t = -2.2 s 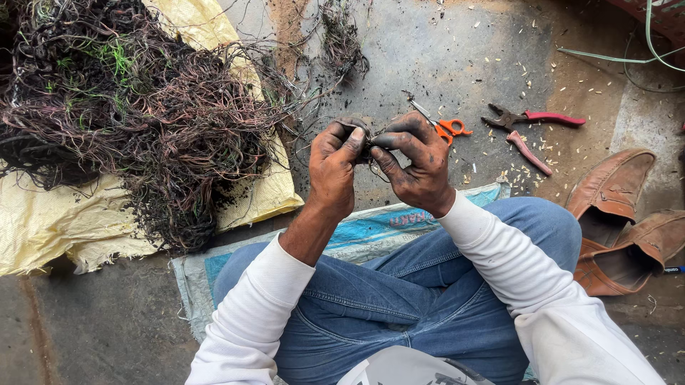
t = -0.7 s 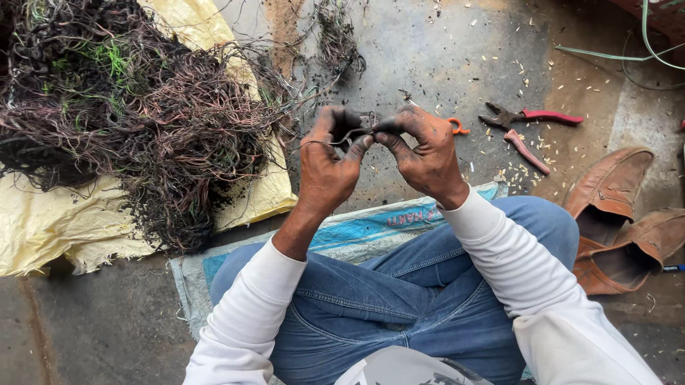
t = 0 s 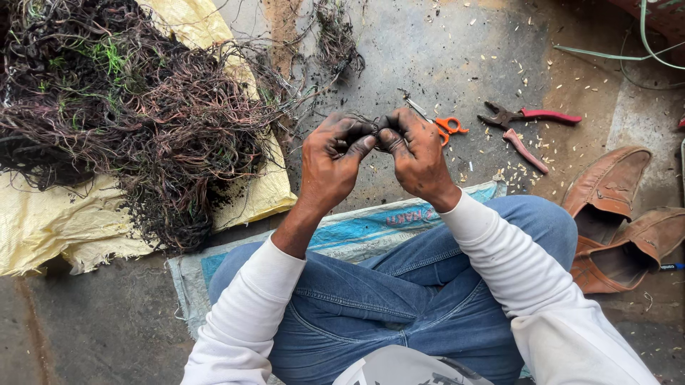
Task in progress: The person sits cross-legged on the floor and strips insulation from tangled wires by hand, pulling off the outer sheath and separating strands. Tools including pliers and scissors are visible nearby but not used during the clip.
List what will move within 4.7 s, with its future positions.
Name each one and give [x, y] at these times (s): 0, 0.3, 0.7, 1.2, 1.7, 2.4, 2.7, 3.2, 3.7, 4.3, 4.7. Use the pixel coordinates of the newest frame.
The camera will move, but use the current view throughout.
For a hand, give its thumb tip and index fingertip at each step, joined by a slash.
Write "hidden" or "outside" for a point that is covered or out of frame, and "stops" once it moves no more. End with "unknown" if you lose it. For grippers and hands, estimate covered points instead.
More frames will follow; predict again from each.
small tangle of dark wires: [372, 130] [374, 137] [362, 131] [376, 146] [368, 146] [374, 113] [375, 117] [379, 123] [377, 147] [368, 152] [366, 149]
left hand: [371, 140]/[369, 132] [362, 135]/[371, 129] [365, 137]/[369, 129] [377, 139]/[372, 131] [364, 142]/[373, 132] [367, 136]/[379, 121] [372, 134]/[376, 122] [365, 134]/[375, 124] [358, 148]/[365, 142] [346, 138]/[357, 128] [359, 138]/[358, 126]
right hand: [383, 128]/[382, 128] [386, 125]/[388, 122] [380, 135]/[370, 123] [389, 127]/[391, 122] [389, 124]/[390, 138] [393, 122]/[390, 131] [389, 124]/[383, 130] [384, 139]/[390, 129] [433, 86]/[448, 89] [434, 91]/[440, 62] [378, 148]/[378, 131]

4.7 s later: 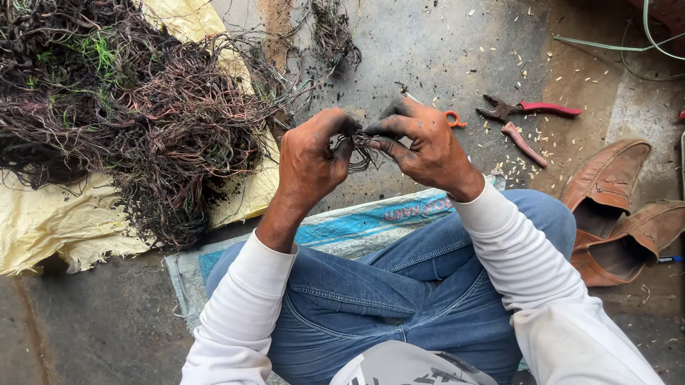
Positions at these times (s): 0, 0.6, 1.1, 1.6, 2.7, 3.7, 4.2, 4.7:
small tangle of dark wires: [358, 149] [361, 133] [363, 138] [372, 147] [358, 153] [371, 154] [375, 177] [370, 161]
left hand: [351, 137]/[349, 125] [358, 139]/[357, 126] [364, 140]/[361, 131] [369, 140]/[365, 132] [349, 127]/[351, 124] [375, 140]/[367, 135] [381, 164]/[381, 158] [374, 151]/[375, 130]
right hand: [370, 147]/[370, 130] [371, 142]/[375, 128] [368, 144]/[372, 121] [382, 126]/[380, 128] [512, 41]/[496, 53] [386, 124]/[389, 126] [435, 119]/[432, 114] [384, 154]/[377, 125]

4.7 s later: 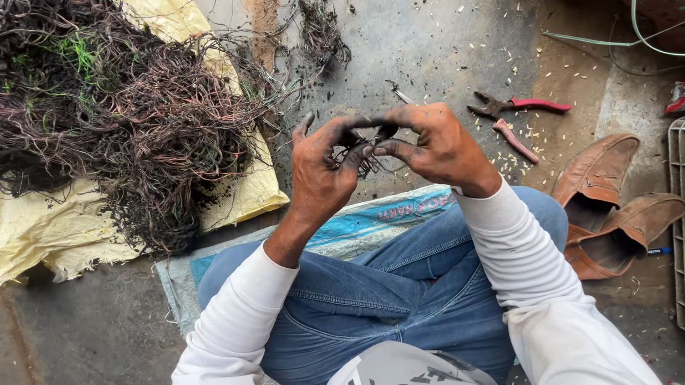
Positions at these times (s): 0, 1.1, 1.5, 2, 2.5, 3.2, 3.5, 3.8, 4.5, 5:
small tangle of dark wires: [364, 158] [369, 164] [367, 170] [364, 166] [369, 168] [375, 164] [378, 159] [380, 161] [383, 163] [385, 153]
left hand: [367, 149]/[368, 128] [357, 145]/[359, 134] [366, 147]/[362, 144] [364, 148]/[358, 145] [367, 150]/[368, 144] [369, 151]/[372, 141] [371, 154]/[370, 140] [372, 153]/[367, 143] [370, 161]/[369, 151] [348, 140]/[354, 142]
right hand: [377, 151]/[370, 123] [386, 120]/[387, 93] [373, 140]/[378, 129] [378, 147]/[378, 137] [376, 140]/[380, 130] [386, 130]/[385, 118] [380, 140]/[383, 132] [378, 149]/[380, 137] [382, 149]/[382, 139] [390, 146]/[395, 138]

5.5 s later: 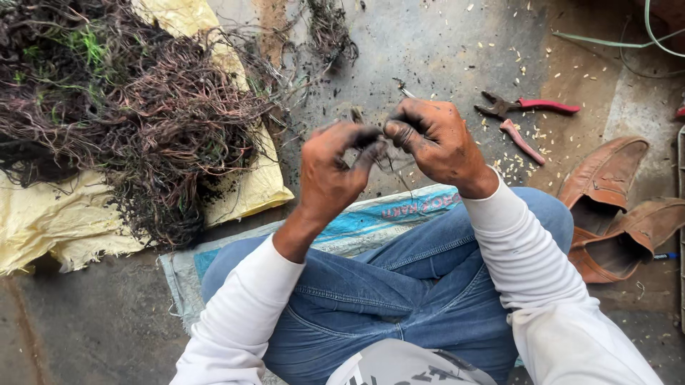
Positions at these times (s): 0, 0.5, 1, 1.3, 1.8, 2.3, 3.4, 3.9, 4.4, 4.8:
small tangle of dark wires: [383, 152] [377, 168] [376, 168] [380, 158] [375, 139] [364, 144] [356, 140] [361, 136] [371, 133] [366, 139]
left hand: [385, 147]/[375, 130] [369, 146]/[363, 150] [352, 148]/[365, 143] [364, 149]/[367, 134] [363, 145]/[361, 133] [353, 140]/[356, 136] [348, 125]/[347, 124] [365, 134]/[353, 117] [366, 144]/[366, 125] [373, 148]/[360, 136]
right hand: [390, 127]/[396, 133] [390, 127]/[383, 119] [406, 111]/[398, 103] [418, 100]/[416, 90] [395, 130]/[387, 122] [368, 137]/[371, 129] [364, 142]/[370, 132] [378, 137]/[379, 125] [379, 127]/[384, 122] [380, 135]/[387, 121]

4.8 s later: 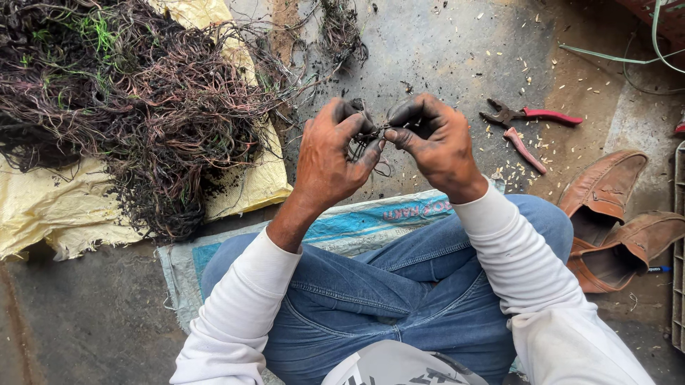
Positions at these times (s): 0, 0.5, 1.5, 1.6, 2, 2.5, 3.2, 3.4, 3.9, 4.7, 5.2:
small tangle of dark wires: [374, 137] [367, 144] [365, 151] [360, 145] [356, 152] [294, 90] [357, 129] [366, 139] [367, 137] [374, 148] [373, 149]
left hand: [380, 146]/[367, 134] [379, 148]/[369, 133] [375, 144]/[368, 135] [372, 147]/[366, 139] [369, 140]/[358, 135] [284, 67]/[282, 70] [369, 124]/[358, 106] [371, 128]/[365, 110] [366, 126]/[364, 119] [373, 137]/[377, 126] [373, 136]/[373, 128]
right hand: [387, 134]/[395, 120] [392, 139]/[390, 124] [381, 138]/[383, 126] [386, 138]/[389, 129] [392, 140]/[395, 134] [415, 171]/[402, 164] [377, 131]/[376, 115] [381, 118]/[379, 109] [451, 77]/[463, 55] [395, 105]/[400, 120] [385, 130]/[389, 121]

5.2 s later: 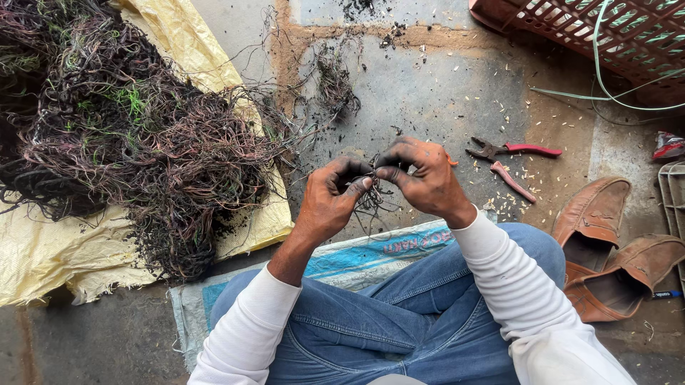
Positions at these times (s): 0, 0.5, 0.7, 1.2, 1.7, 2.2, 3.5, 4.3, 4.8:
small tangle of dark wires: [370, 192] [374, 192] [372, 191] [371, 190] [371, 178] [375, 175] [364, 136] [364, 158] [365, 157]
left hand: [369, 181]/[370, 174] [364, 176]/[365, 175] [364, 176]/[364, 174] [370, 179]/[370, 175] [362, 172]/[362, 170] [361, 176]/[360, 165] [342, 156]/[324, 136] [345, 163]/[351, 155] [342, 162]/[343, 148]
right hand: [379, 175]/[383, 167] [418, 128]/[417, 119] [388, 161]/[384, 155] [384, 172]/[389, 165] [399, 153]/[388, 161] [394, 166]/[391, 159] [397, 140]/[395, 123] [391, 151]/[385, 126] [363, 177]/[374, 162]

